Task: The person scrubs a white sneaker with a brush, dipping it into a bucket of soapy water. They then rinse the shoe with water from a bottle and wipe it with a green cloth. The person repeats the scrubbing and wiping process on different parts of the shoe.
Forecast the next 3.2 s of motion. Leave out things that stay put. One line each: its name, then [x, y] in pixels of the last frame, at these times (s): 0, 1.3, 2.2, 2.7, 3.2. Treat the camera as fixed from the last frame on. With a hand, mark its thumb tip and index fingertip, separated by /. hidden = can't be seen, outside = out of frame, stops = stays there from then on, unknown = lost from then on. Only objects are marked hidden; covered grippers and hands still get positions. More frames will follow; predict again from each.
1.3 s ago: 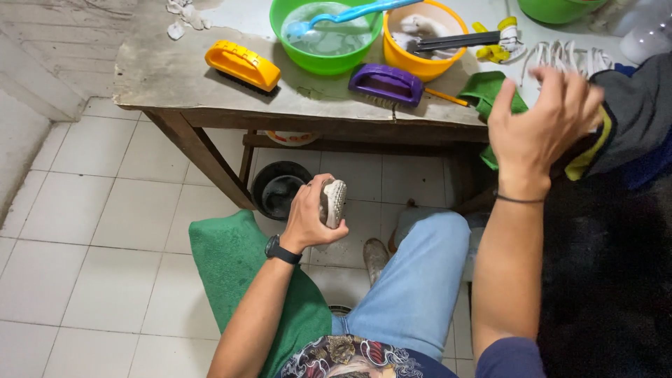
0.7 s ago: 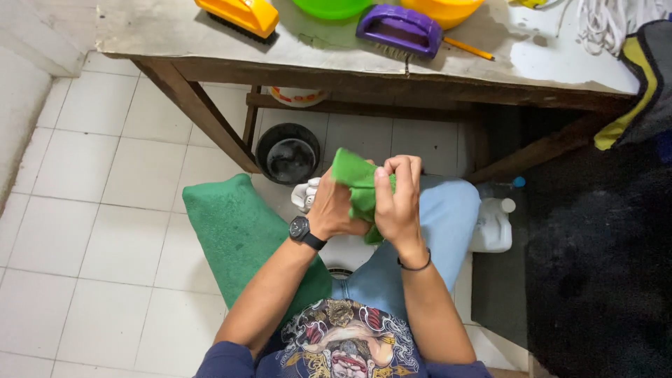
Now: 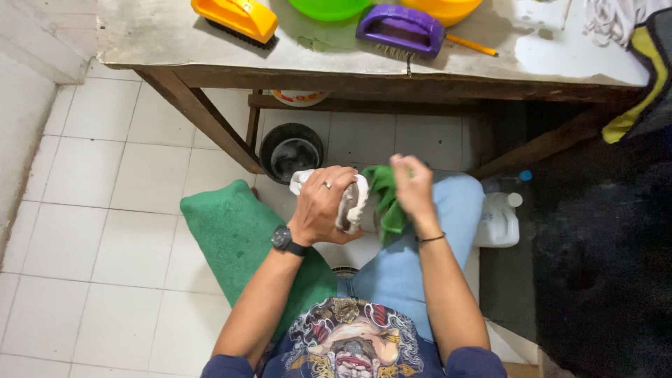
white sneaker: [336, 195] [322, 170] [353, 162] [355, 162] [309, 185]
small green cloth: [385, 200] [382, 219] [509, 134] [523, 51] [523, 51]
left hand: [367, 220]/[356, 177] [362, 186]/[372, 170] [380, 183]/[376, 140] [384, 159]/[330, 113] [278, 171]/[329, 174]
right hand: [398, 156]/[396, 169] [372, 212]/[383, 217] [578, 84]/[575, 80] [354, 228]/[386, 149] [332, 204]/[342, 181]

